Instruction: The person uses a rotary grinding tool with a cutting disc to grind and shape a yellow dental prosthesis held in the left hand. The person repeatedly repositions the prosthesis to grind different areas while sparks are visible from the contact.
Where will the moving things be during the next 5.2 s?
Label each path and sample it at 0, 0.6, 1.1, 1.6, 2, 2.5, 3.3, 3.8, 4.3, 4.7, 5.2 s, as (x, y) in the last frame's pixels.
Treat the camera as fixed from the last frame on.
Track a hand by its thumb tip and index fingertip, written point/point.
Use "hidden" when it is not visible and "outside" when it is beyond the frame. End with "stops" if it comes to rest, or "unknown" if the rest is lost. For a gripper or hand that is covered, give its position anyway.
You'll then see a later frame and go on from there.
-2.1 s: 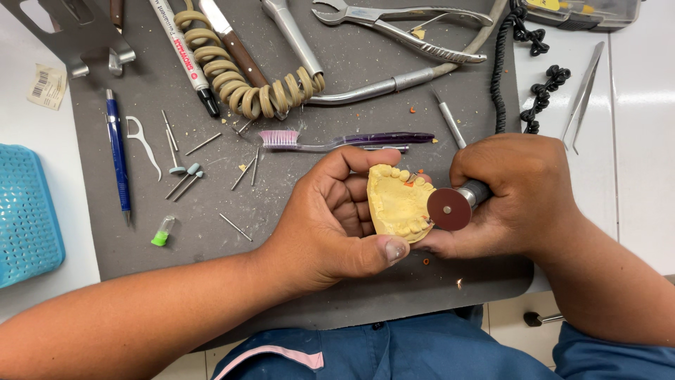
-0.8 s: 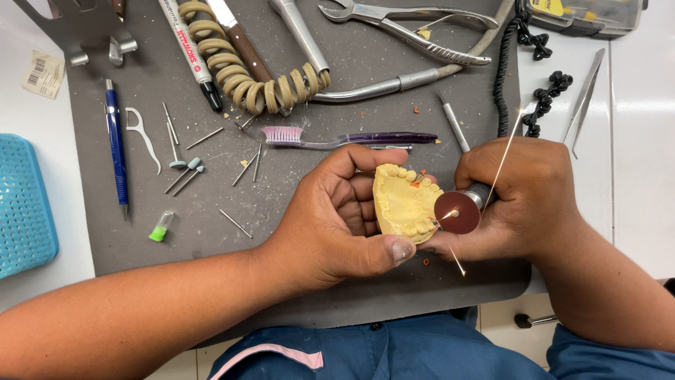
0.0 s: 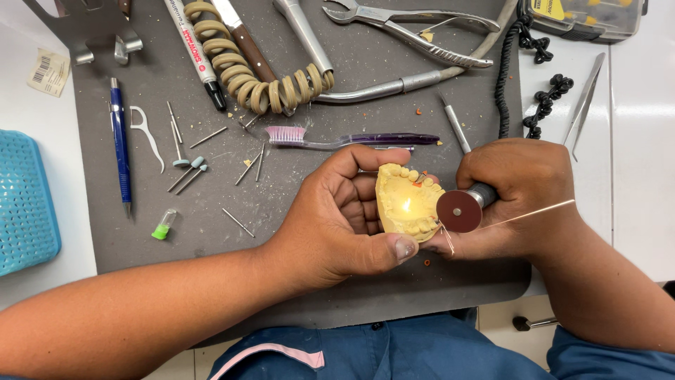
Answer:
rotary grinding tool with cutting disc: (477, 197) (477, 198) (480, 195) (475, 204) (475, 204) (475, 202) (478, 200) (484, 201) (477, 209) (480, 204) (481, 210)
left hand: (403, 240)/(402, 161) (404, 241)/(402, 162) (402, 240)/(400, 157) (401, 246)/(400, 163) (403, 246)/(402, 163) (403, 245)/(403, 162) (404, 243)/(403, 162) (403, 250)/(403, 157) (405, 254)/(406, 166) (401, 236)/(405, 165) (378, 218)/(413, 189)
right hand: (423, 231)/(472, 196) (422, 234)/(472, 198) (424, 234)/(472, 196) (421, 234)/(474, 200) (420, 237)/(472, 200) (417, 233)/(473, 201) (424, 236)/(472, 198) (424, 227)/(479, 196) (420, 233)/(473, 204) (419, 236)/(475, 199) (416, 248)/(480, 207)

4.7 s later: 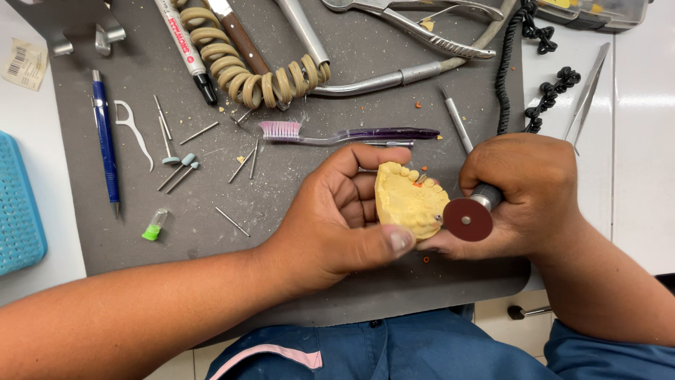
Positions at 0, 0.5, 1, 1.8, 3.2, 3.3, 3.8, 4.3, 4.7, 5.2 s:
yellow dental model: (409, 202) (409, 214) (411, 216) (394, 214) (396, 181) (405, 174) (434, 172) (439, 210) (440, 211) (444, 218)
rotary grinding tool with cutting disc: (482, 201) (483, 207) (486, 210) (484, 203) (461, 184) (475, 174) (500, 145) (498, 185) (500, 188) (497, 193)
left hand: (401, 235)/(404, 161) (377, 217)/(413, 185) (384, 224)/(416, 182) (418, 272)/(379, 177) (385, 180)/(409, 153) (393, 180)/(412, 137) (418, 184)/(421, 130) (424, 222)/(418, 165) (423, 228)/(418, 169) (424, 235)/(422, 176)
right hand: (419, 234)/(476, 195) (416, 247)/(482, 204) (418, 249)/(481, 205) (431, 227)/(478, 199) (398, 234)/(454, 182) (403, 228)/(456, 175) (432, 215)/(480, 154) (432, 259)/(494, 185) (433, 259)/(493, 188) (433, 259)/(495, 195)

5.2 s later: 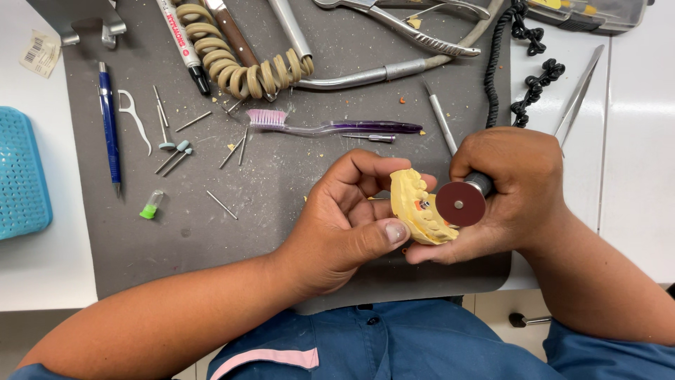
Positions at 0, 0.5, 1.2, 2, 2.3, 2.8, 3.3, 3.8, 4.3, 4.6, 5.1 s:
left hand: (398, 224)/(402, 168) (401, 231)/(403, 176) (403, 234)/(403, 181) (405, 238)/(403, 183) stops

